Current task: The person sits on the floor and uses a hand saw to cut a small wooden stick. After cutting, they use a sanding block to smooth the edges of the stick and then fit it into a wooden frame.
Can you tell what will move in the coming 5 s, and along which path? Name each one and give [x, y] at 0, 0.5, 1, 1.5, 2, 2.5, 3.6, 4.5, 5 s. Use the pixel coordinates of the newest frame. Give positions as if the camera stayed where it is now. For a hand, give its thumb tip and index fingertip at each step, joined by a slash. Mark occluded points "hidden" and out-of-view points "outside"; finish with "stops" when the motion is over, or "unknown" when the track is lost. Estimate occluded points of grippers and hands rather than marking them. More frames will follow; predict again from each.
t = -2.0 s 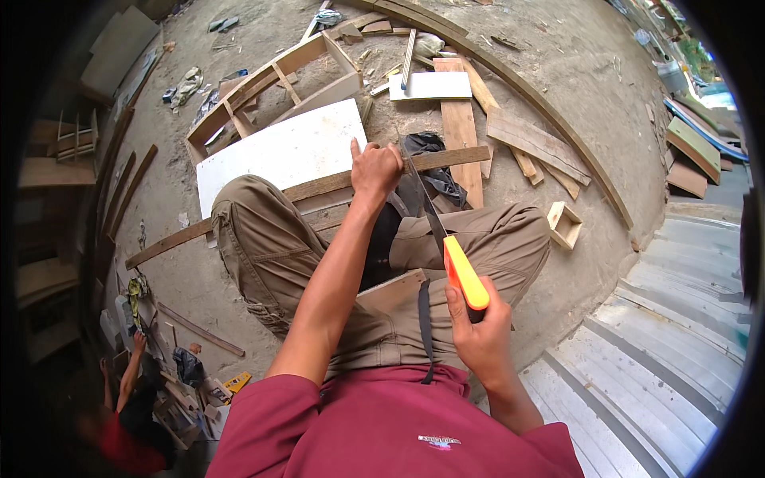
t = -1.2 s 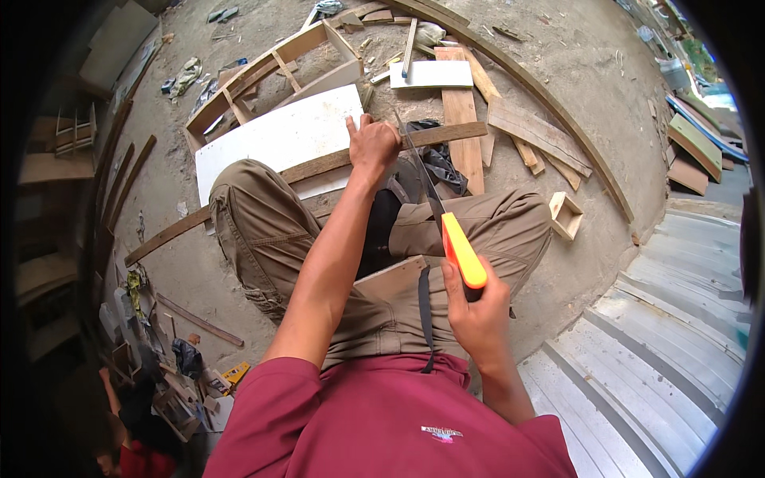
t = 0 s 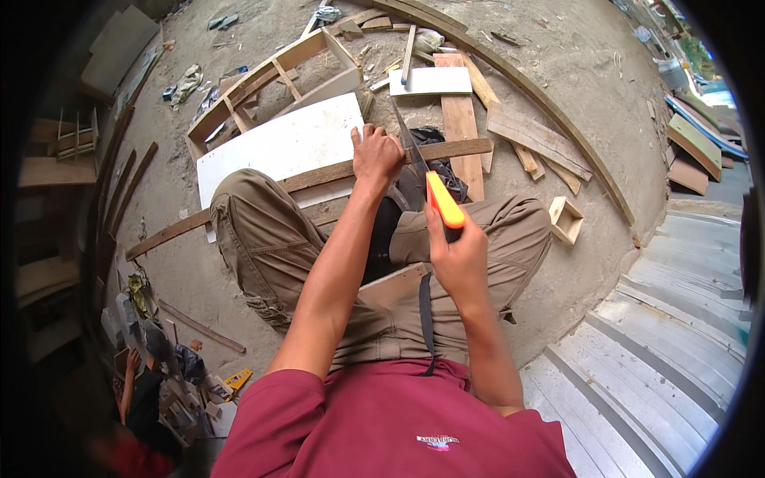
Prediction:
hand saw with yellow-orange handle: [427, 174] [437, 206] [446, 223] [435, 189] [427, 161] [430, 171] [447, 251] [441, 238] [431, 205]
right hand: [428, 209]/[438, 218] [434, 253]/[444, 262] [446, 273]/[455, 276] [434, 227]/[442, 234] [423, 193]/[432, 205] [428, 217]/[436, 226] [443, 293]/[449, 292] [439, 283]/[446, 289] [425, 247]/[434, 255]

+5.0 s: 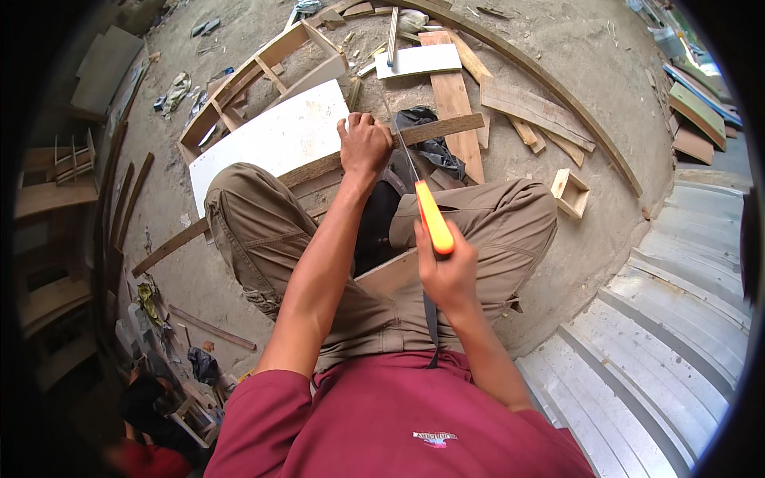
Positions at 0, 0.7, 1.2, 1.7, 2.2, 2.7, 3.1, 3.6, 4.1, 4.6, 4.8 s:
hand saw with yellow-orange handle: [420, 184] [398, 119] [477, 138] [458, 135] [453, 141] [448, 139] [444, 144] [443, 142] [446, 143] [447, 144] [447, 150]
long thin wooden stick: [312, 170] [312, 169] [307, 165] [306, 165] [298, 158] [289, 154] [293, 151] [290, 155] [297, 162] [297, 166] [298, 168]
left hand: [381, 126]/[375, 131] [385, 127]/[377, 133] [389, 113]/[384, 117] [392, 145]/[386, 124] [390, 129]/[382, 118] [390, 122]/[383, 114] [384, 104]/[376, 117] [394, 129]/[377, 118] [392, 131]/[374, 122] [389, 139]/[374, 127] [387, 144]/[373, 129]
right hand: [416, 228]/[427, 236] [397, 151]/[407, 158] [462, 180]/[463, 182] [448, 180]/[451, 187] [447, 182]/[452, 190] [440, 181]/[446, 189] [435, 185]/[442, 192] [435, 182]/[439, 185] [437, 184]/[440, 183] [444, 187]/[444, 184] [442, 196]/[441, 193]

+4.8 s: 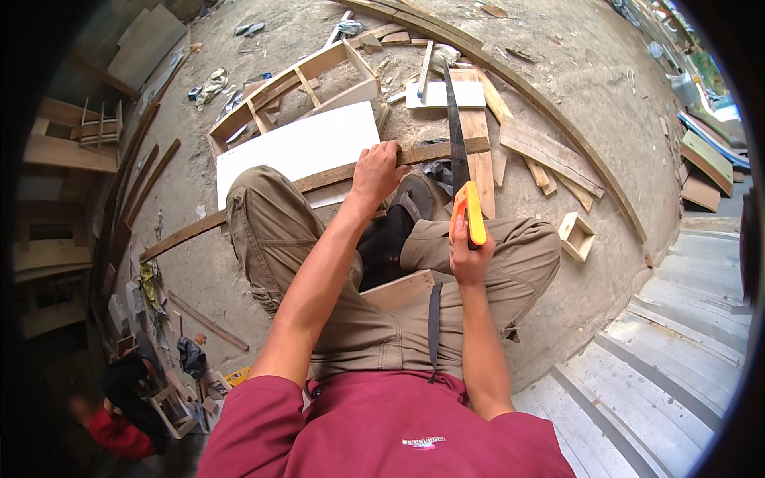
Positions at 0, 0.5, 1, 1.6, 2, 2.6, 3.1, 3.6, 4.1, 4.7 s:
hand saw with yellow-orange handle: [464, 179] [435, 208] [455, 254] [446, 221] [440, 224] [448, 229] [455, 229] [456, 222] [445, 191] [451, 205]
long thin wooden stick: [320, 179] [322, 181] [325, 180] [328, 180] [328, 181] [325, 184] [334, 196] [337, 195] stops
left hand: [408, 168]/[396, 153] [402, 171]/[391, 160] [401, 168]/[396, 161] [400, 168]/[396, 161] [400, 169]/[397, 162] [420, 177]/[400, 165] [418, 179]/[404, 176] [410, 158]/[400, 176] [413, 157]/[407, 178] [415, 156]/[408, 178]
right hand: [454, 222]/[453, 220] [434, 252]/[436, 254] [463, 316]/[464, 307] [449, 265]/[452, 268] [439, 270]/[447, 272] [450, 274]/[454, 276] [453, 279]/[462, 288] [458, 280]/[462, 286] [453, 232]/[461, 241] [461, 244]/[463, 251]

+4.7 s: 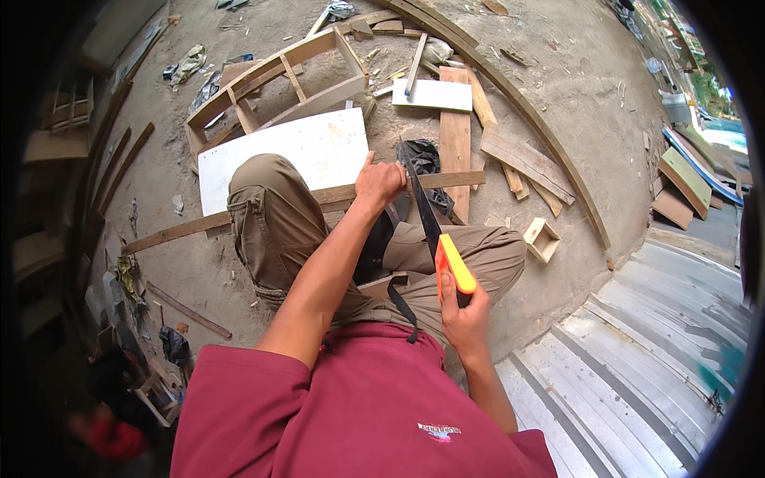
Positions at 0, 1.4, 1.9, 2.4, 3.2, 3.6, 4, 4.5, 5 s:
hand saw with yellow-orange handle: [436, 237] [437, 242] [432, 212] [422, 186] [432, 229] [438, 244] [432, 228] [442, 241] [436, 220]
left hand: [399, 165]/[390, 184] [396, 158]/[385, 176] [396, 160]/[385, 177] [398, 161]/[390, 173] stops
right hand: [442, 274]/[442, 276] [435, 284]/[440, 287] [429, 250]/[433, 267] [417, 223]/[423, 236] [429, 267]/[427, 278] [430, 286]/[432, 292] [428, 275]/[430, 283] [443, 286]/[445, 293] [433, 261]/[436, 266]

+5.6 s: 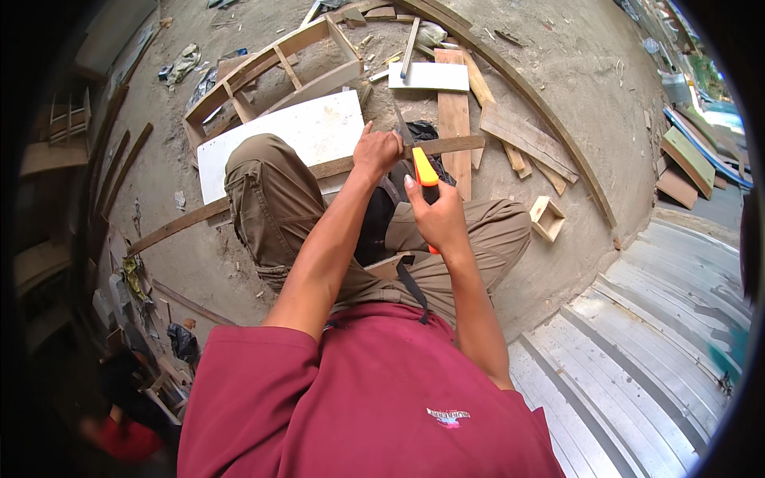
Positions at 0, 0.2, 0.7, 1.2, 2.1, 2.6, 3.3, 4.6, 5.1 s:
hand saw with yellow-orange handle: [415, 151] [432, 204] [439, 215] [434, 204] [433, 199] [419, 155] [437, 219] [425, 190] [428, 203]
right hand: [409, 180]/[416, 191] [433, 246]/[437, 257] [434, 243]/[433, 252] [432, 248]/[434, 262] [431, 236]/[432, 250] [419, 186]/[420, 201] [435, 260]/[438, 276] [418, 231]/[422, 243] [422, 246]/[425, 255]

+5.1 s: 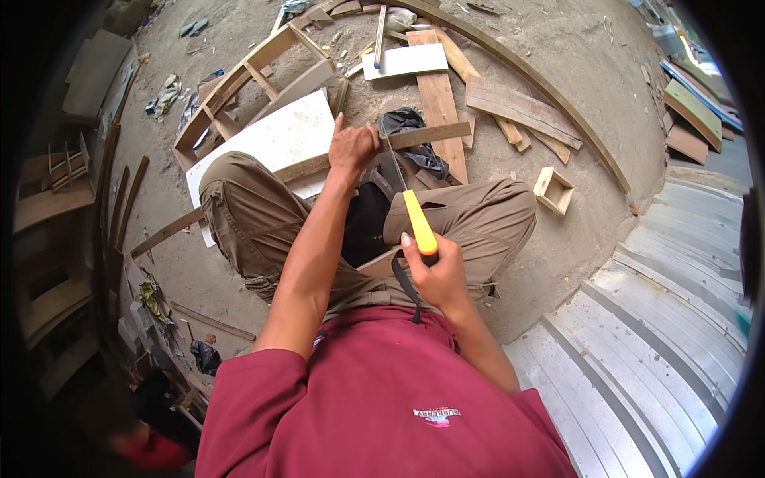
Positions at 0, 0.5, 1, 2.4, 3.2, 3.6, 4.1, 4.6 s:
hand saw with yellow-orange handle: [408, 192] [403, 160] [527, 125] [511, 125] [433, 193] [428, 202] [433, 202] [406, 151]
long thin wooden stick: [302, 167] [300, 169] [295, 168] [287, 169] [307, 182] [316, 183] stops
left hand: [373, 126]/[363, 147] [367, 126]/[358, 143] [387, 143]/[361, 134] [380, 147]/[372, 132] [394, 158]/[380, 138] [396, 161]/[379, 151] [388, 141]/[379, 146] [386, 143]/[381, 157]
right hand: [405, 239]/[412, 248] [395, 213]/[398, 215] [500, 138]/[504, 134] [488, 126]/[487, 137] [424, 239]/[427, 240] [424, 252]/[431, 254] [439, 247]/[449, 251] [412, 187]/[426, 196]

